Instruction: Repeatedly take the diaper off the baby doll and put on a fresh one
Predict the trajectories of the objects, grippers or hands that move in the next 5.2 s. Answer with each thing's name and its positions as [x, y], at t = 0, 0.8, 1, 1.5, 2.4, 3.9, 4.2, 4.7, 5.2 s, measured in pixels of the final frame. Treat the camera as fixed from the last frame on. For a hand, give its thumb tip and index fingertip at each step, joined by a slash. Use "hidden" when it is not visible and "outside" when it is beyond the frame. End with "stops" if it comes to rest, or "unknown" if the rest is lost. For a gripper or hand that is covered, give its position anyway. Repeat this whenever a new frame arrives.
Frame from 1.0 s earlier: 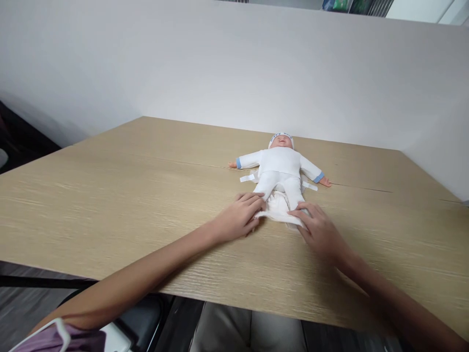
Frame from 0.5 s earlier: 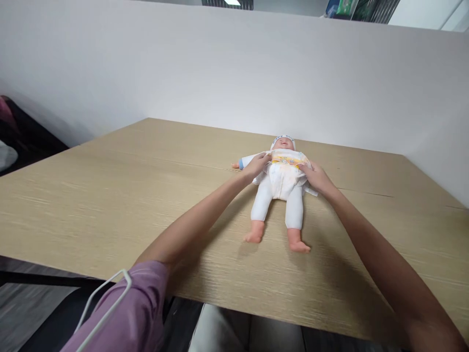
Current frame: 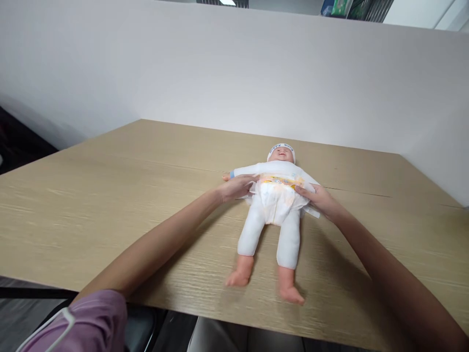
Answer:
right hand: [294, 186]/[291, 188] [310, 209]/[319, 213] [311, 210]/[321, 218] [300, 184]/[306, 195] [296, 209]/[289, 187] [269, 178]/[264, 168] [274, 188]/[268, 184] [285, 226]/[289, 228] [281, 228]/[282, 224]

